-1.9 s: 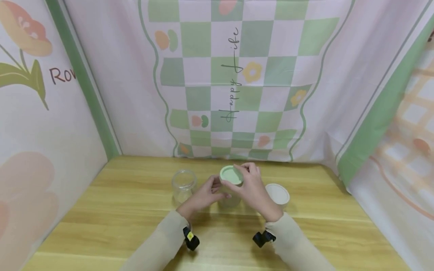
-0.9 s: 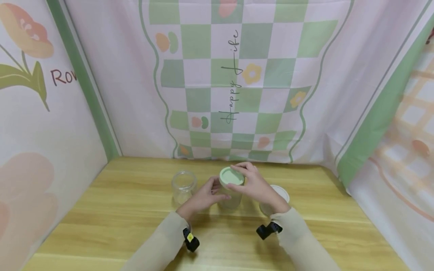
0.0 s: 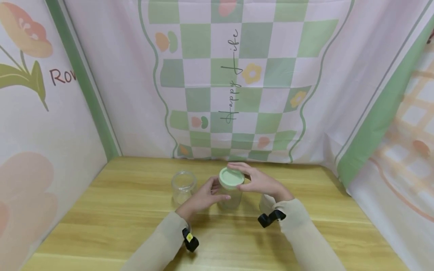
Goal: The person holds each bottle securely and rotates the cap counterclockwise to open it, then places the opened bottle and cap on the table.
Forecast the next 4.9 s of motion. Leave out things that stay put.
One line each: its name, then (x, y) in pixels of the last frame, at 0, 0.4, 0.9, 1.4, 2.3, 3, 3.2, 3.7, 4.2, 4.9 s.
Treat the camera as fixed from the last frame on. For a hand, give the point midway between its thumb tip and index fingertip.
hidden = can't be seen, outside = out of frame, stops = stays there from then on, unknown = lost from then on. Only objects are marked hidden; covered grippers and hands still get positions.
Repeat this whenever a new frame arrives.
green jar lid: (231, 178) (231, 178) (231, 178) (231, 178) (235, 173) (238, 181) (240, 183) (243, 193) (242, 203) (236, 226)
right hand: (240, 176) (236, 175) (235, 176) (235, 176) (237, 171) (242, 177) (243, 180) (247, 190) (249, 199) (245, 223)

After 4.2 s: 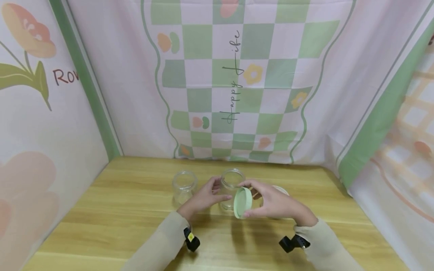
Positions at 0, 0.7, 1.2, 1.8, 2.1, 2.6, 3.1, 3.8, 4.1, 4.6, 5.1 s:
green jar lid: (243, 203) (236, 226) (234, 230) (233, 231) (234, 231) (241, 233) stops
left hand: (237, 187) (236, 186) (236, 186) (236, 186) (235, 186) (232, 180) (236, 176) (260, 181) (273, 189) (280, 200) (277, 203)
right hand: (250, 199) (246, 223) (243, 232) (242, 233) (242, 231) (248, 214) (257, 202) (277, 195) (283, 194) stops

